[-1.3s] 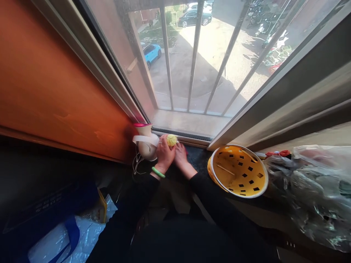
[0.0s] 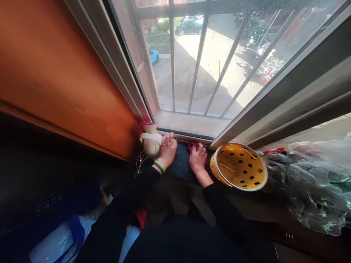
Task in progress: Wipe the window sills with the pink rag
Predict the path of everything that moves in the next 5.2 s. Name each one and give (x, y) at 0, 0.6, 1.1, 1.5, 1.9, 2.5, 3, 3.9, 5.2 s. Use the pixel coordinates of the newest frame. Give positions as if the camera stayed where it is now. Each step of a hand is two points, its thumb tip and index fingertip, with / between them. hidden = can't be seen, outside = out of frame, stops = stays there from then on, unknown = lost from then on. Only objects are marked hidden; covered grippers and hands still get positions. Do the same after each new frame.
pink rag: (192, 147) (194, 147) (196, 147) (197, 147) (205, 150) (228, 155) (224, 155) (237, 149) hidden
yellow perforated basket with white rim: (239, 167) (208, 161) (182, 156) (178, 156) (182, 153) (183, 153) (185, 152) (189, 153) (179, 161)

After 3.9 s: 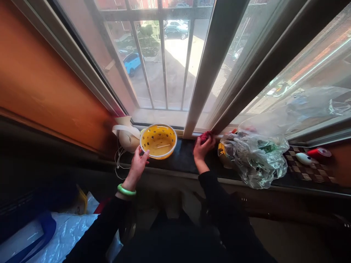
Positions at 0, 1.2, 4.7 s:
pink rag: (205, 137) hidden (236, 147)
yellow perforated basket with white rim: (159, 142) (144, 146) (191, 153)
left hand: (148, 150)/(143, 145) (134, 160)/(130, 153) (289, 152)/(289, 127)
right hand: (199, 140)/(205, 136) (165, 163)/(158, 160) (282, 170)/(277, 163)

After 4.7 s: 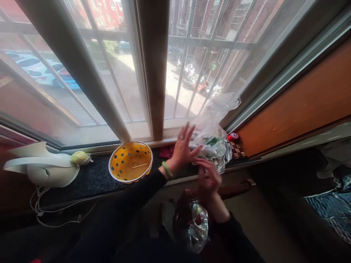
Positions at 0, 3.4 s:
left hand: (202, 146)/(197, 126) outside

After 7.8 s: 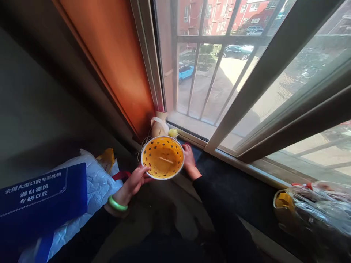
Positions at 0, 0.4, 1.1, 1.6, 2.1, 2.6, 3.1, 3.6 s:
pink rag: (218, 184) (210, 181) (177, 194) (105, 227) outside hidden hidden hidden
yellow perforated basket with white rim: (162, 158) (163, 162) (138, 174) outside hidden hidden hidden hidden
left hand: (152, 168)/(152, 161) (152, 172)/(152, 166) (114, 191)/(118, 179) outside unknown
right hand: (177, 153)/(176, 150) (207, 190)/(204, 185) (174, 174)/(172, 175) (78, 215)/(97, 211) unknown

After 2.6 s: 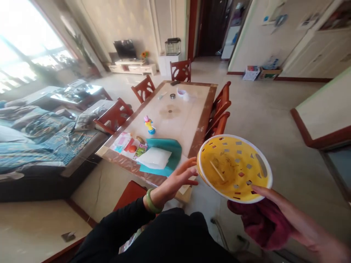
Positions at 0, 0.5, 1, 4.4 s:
pink rag: (261, 222) (244, 162) (230, 149) hidden
yellow perforated basket with white rim: (234, 168) (222, 138) (209, 132) hidden
teal bag with white padded pouch: (160, 157) (160, 157) (164, 150) hidden
right hand: (247, 187)/(238, 182) (229, 145)/(223, 153) (216, 136)/(211, 142) unknown

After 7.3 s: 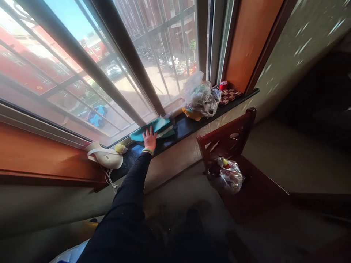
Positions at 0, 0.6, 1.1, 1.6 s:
teal bag with white padded pouch: (154, 131) (140, 138) (147, 132) (147, 132)
left hand: (154, 138)/(157, 131) (146, 149)/(145, 139) (203, 166)/(206, 154) (225, 175)/(225, 166)

